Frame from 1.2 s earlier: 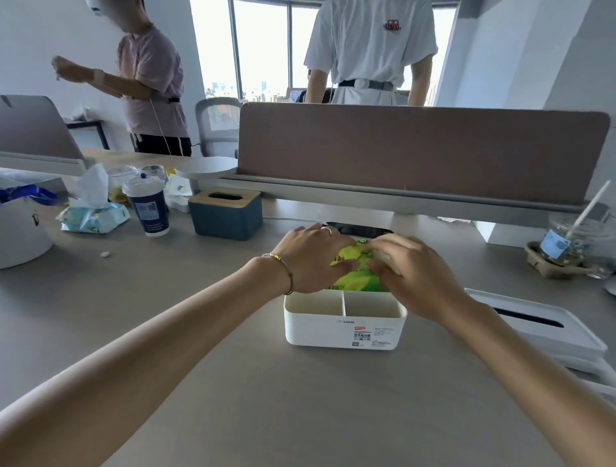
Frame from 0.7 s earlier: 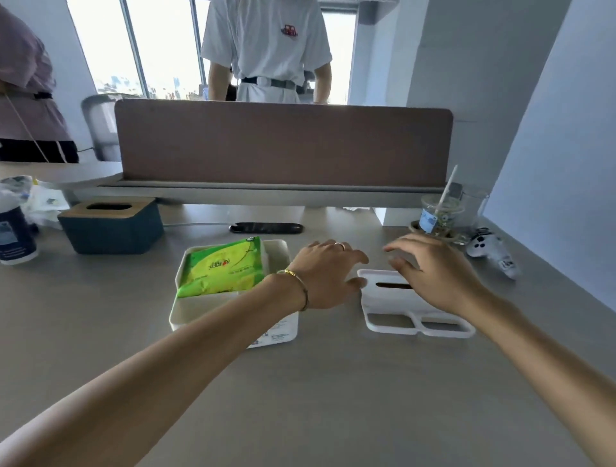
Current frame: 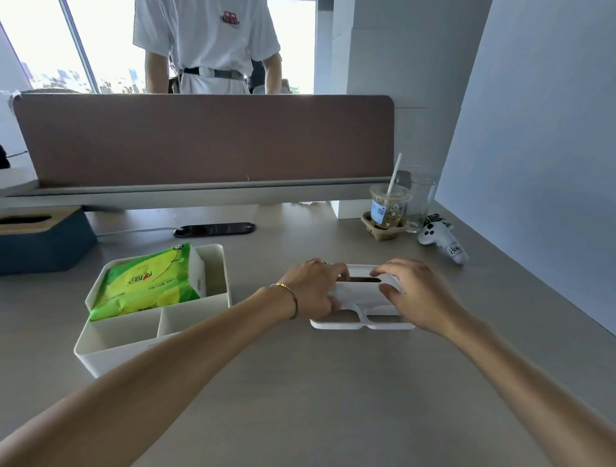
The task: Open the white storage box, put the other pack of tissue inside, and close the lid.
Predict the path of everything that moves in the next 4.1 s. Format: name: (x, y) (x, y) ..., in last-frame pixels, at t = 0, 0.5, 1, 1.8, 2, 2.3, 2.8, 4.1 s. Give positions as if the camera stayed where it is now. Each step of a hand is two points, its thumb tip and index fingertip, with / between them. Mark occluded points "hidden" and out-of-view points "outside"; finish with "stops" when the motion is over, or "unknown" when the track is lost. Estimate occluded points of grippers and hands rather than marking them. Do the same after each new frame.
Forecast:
white slotted box lid: (362, 297) (298, 259) (167, 263) (158, 292) (158, 294) (169, 291) (170, 293) (125, 235)
white storage box: (156, 313) (156, 313) (156, 313) (156, 313) (156, 313) (156, 313) (156, 313) (115, 269)
green tissue pack: (146, 282) (146, 282) (146, 282) (146, 282) (146, 282) (146, 282) (146, 282) (95, 215)
left hand: (337, 302)/(344, 277) (276, 260)/(285, 230) (144, 266)/(154, 233) (138, 302)/(149, 267) (136, 303)/(148, 279) (154, 266)/(153, 240) (155, 271)/(155, 241) (102, 231)/(98, 216)
right hand: (381, 286)/(374, 275) (315, 267)/(309, 244) (199, 263)/(191, 236) (182, 300)/(177, 274) (183, 303)/(177, 278) (170, 269)/(180, 238) (173, 269)/(183, 240) (148, 227)/(163, 207)

